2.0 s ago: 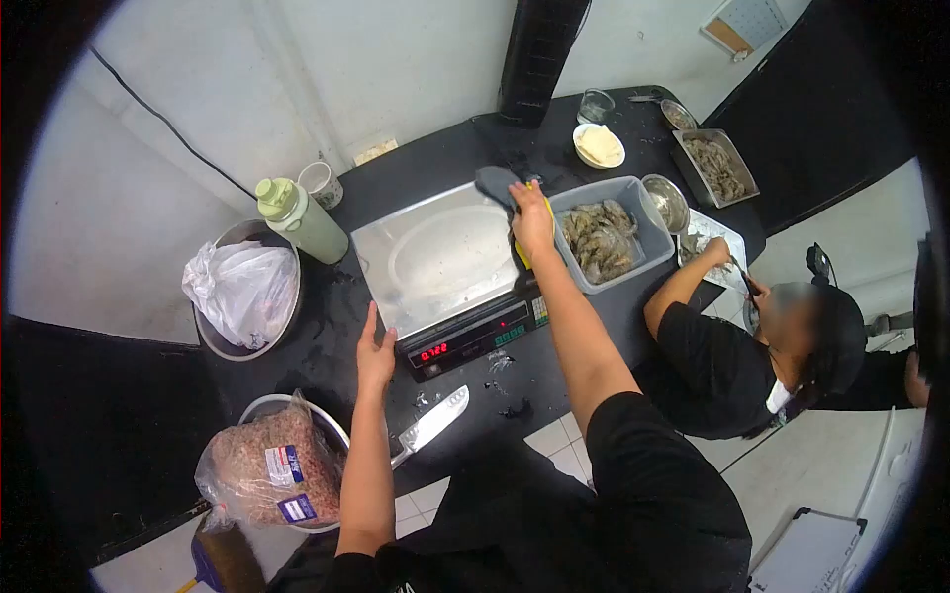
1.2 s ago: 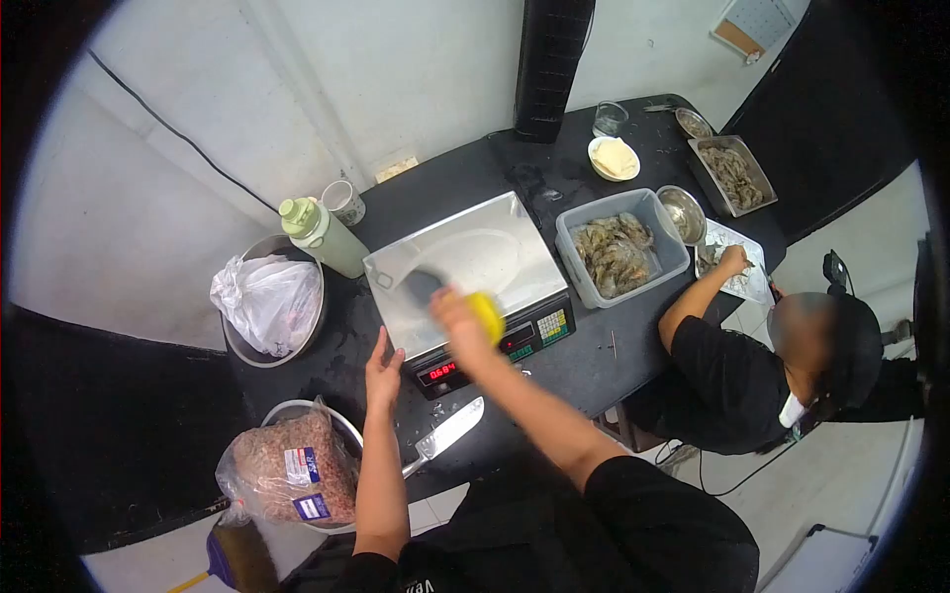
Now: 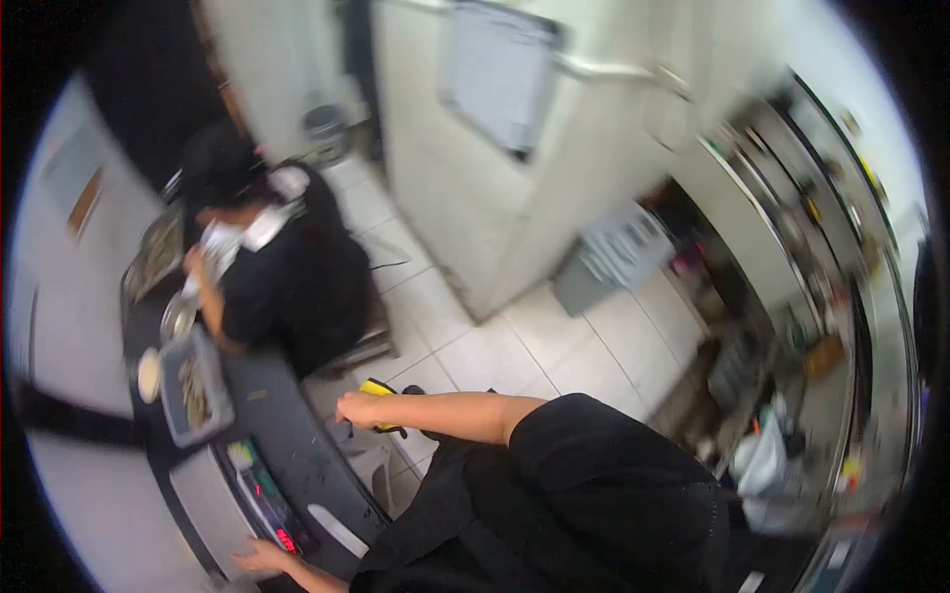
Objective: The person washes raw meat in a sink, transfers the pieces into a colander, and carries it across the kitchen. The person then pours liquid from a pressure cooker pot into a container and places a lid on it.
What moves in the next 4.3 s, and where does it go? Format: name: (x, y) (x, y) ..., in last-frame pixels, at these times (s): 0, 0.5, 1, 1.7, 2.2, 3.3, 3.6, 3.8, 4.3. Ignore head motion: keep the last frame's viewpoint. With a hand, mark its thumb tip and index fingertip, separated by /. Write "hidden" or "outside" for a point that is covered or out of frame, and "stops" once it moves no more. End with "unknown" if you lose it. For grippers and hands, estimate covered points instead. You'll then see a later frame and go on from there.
gray and yellow cloth: (377, 403) (680, 408) (746, 338) (804, 324) (813, 310) hidden hidden hidden hidden
left hand: (242, 536)/(229, 553) (498, 322)/(482, 296) (584, 324)/(574, 322) (764, 245)/(758, 245) (795, 221)/(795, 218) (789, 223)/(789, 230) (790, 225)/(788, 229) (785, 221)/(781, 217) (787, 226)/(784, 226)
right hand: (351, 415)/(338, 415) (667, 401)/(662, 394) (731, 342)/(732, 330) (799, 340)/(804, 337) (796, 265)/(795, 267) (794, 225)/(797, 227) (798, 231)/(796, 236) (787, 253)/(783, 258) (795, 232)/(795, 230)

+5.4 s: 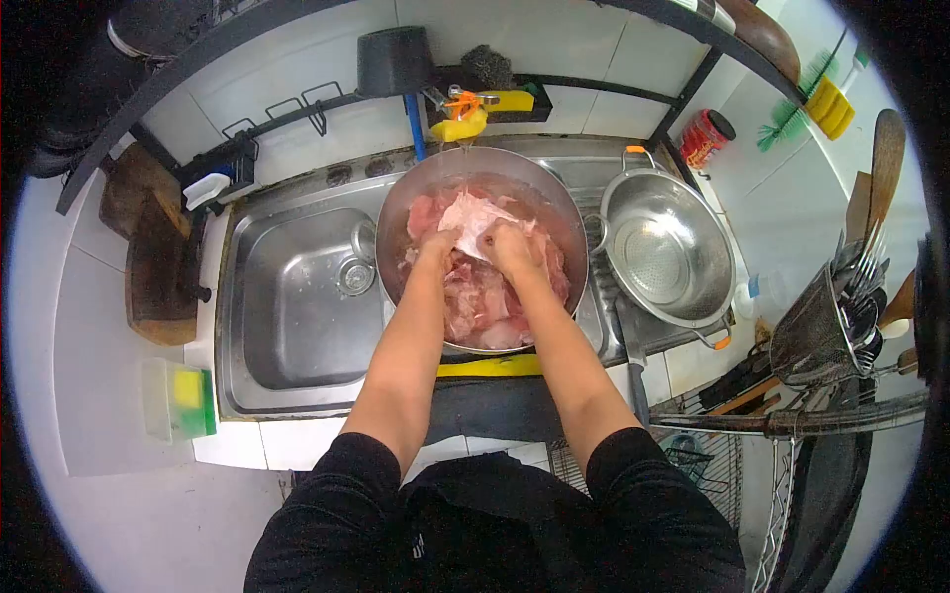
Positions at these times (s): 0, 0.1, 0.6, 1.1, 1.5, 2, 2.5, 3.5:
squarish raw meat slab: (475, 224) (475, 223) (483, 228) (473, 232) (474, 225) (466, 243) (475, 240) (467, 210)
left hand: (463, 229)/(459, 228) (463, 227)/(458, 226) (462, 217)/(463, 223) (439, 217)/(447, 228) (447, 187)/(447, 197) (446, 209)/(457, 219) (465, 209)/(475, 211) (467, 201)/(464, 208)
right hand: (482, 242)/(487, 238) (484, 239)/(487, 239) (535, 207)/(531, 205) (493, 207)/(508, 209) (484, 213)/(491, 198) (501, 204)/(494, 203) (486, 201)/(494, 205) (456, 212)/(461, 210)

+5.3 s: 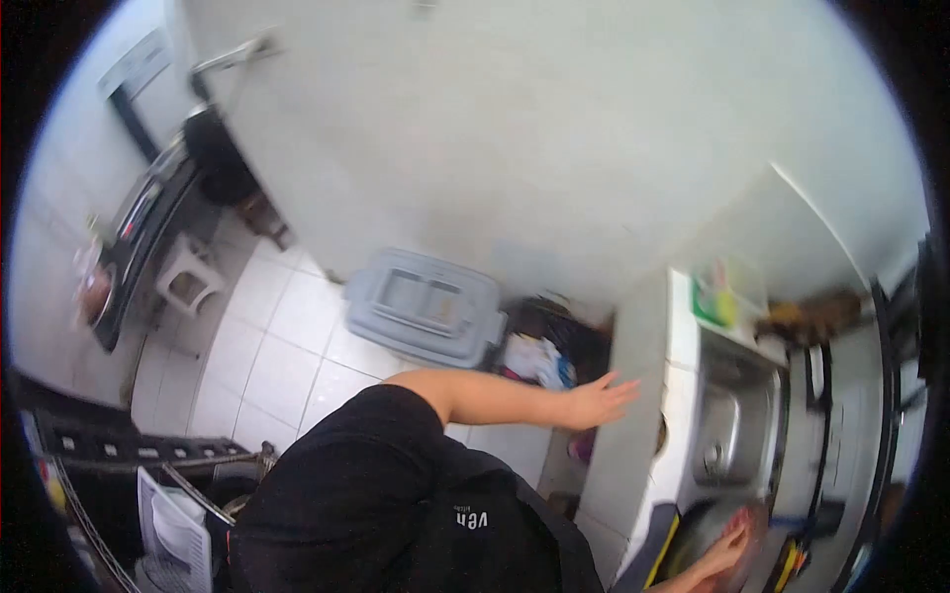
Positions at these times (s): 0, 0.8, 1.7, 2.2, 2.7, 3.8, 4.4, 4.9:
left hand: (599, 419)/(622, 412) (203, 406)/(199, 409) (182, 234)/(183, 234) (216, 213)/(224, 214) (219, 254)/(230, 256) (486, 348)/(484, 348) (690, 550)/(680, 534) (722, 548)/(717, 546)
right hand: (738, 527)/(743, 521) (369, 258)/(377, 258) (305, 276)/(311, 281) (251, 272)/(262, 265) (138, 375)/(139, 376) (343, 538)/(342, 537) outside (724, 548)/(724, 562)

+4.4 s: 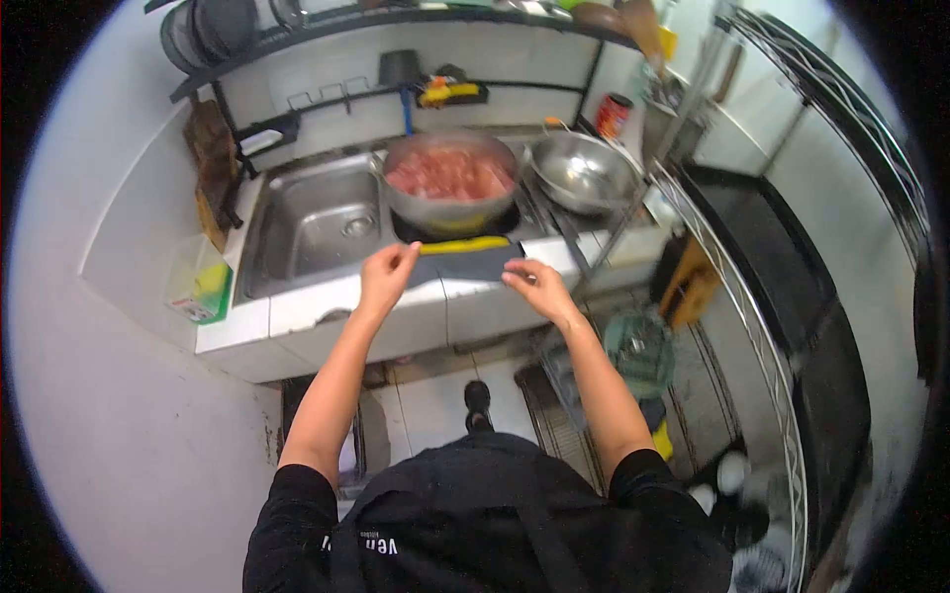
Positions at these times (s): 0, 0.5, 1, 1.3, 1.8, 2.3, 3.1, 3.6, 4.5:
squarish raw meat slab: hidden (439, 166) (445, 160) (455, 170) (444, 167) (449, 160) (496, 91) (544, 124) (544, 124)
left hand: (418, 248)/(407, 266) (439, 177)/(439, 184) (439, 141)/(443, 159) (450, 166)/(448, 181) (427, 158)/(438, 167) (440, 151)/(443, 161) (418, 190)/(396, 178) (439, 181)/(426, 187) (426, 167)/(432, 157)
right hand: (506, 278)/(509, 267) (441, 173)/(457, 164) (450, 171)/(461, 170) (468, 168)/(472, 168) (447, 164)/(461, 174) (456, 173)/(459, 159) (514, 83)/(520, 83) (525, 122)/(529, 121) (442, 151)/(450, 147)

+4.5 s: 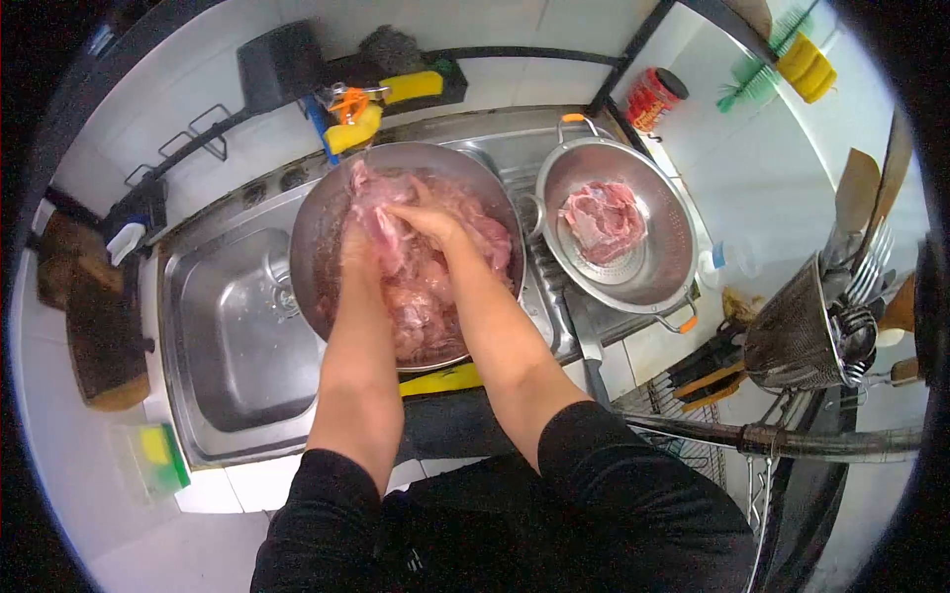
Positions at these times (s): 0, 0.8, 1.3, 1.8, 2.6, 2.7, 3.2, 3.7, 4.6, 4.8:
raw meat chunk with pale skin: (380, 212) (391, 223) (397, 221) (394, 206) (482, 163) (521, 154) (578, 198) stops
left hand: (368, 208)/(375, 192) (384, 215)/(379, 212) (392, 201)/(385, 206) (367, 203)/(374, 199) (403, 190)/(407, 194) (411, 199)/(412, 204) (445, 249)/(433, 236) (399, 221)/(383, 218) (354, 200)/(370, 194) (369, 201)/(385, 195)
right hand: (386, 207)/(401, 182) (394, 209)/(406, 202) (405, 208)/(415, 201) (384, 212)/(392, 197) (499, 133)/(514, 107) (544, 120)/(559, 98) (499, 207)/(505, 187) (435, 227)/(445, 204) (416, 215)/(435, 202) (418, 209)/(428, 204)

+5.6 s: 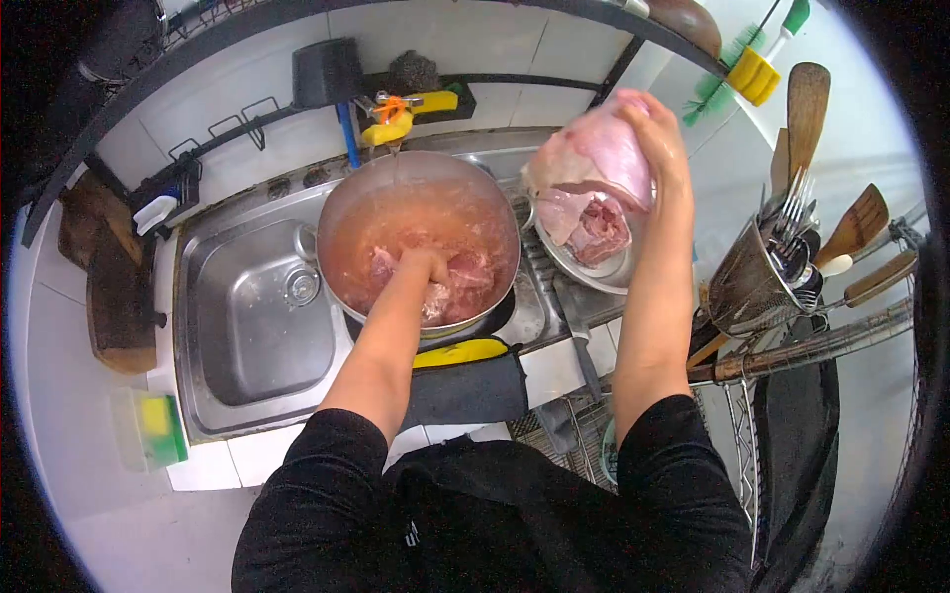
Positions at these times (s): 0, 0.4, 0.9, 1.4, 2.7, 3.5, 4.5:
large pale raw meat slab: (597, 153) (594, 243) stops
dark red raw meat chunk: hidden (457, 250) (419, 244) (396, 221) (589, 206) stops
marbled raw meat chunk: hidden hidden hidden (434, 293) (442, 237) (406, 225) (535, 162)
left hand: (450, 290)/(444, 271) (446, 249)/(442, 235) (419, 228)/(404, 221) (378, 207)/(380, 209) (443, 241)/(437, 237) (378, 200)/(392, 202) (442, 279)/(437, 266)
right hand: (616, 113)/(613, 102) (509, 172)/(510, 160) (419, 214)/(426, 212) (390, 213)/(403, 198) (457, 194)/(463, 193) (402, 211)/(411, 184) (546, 130)/(550, 130)

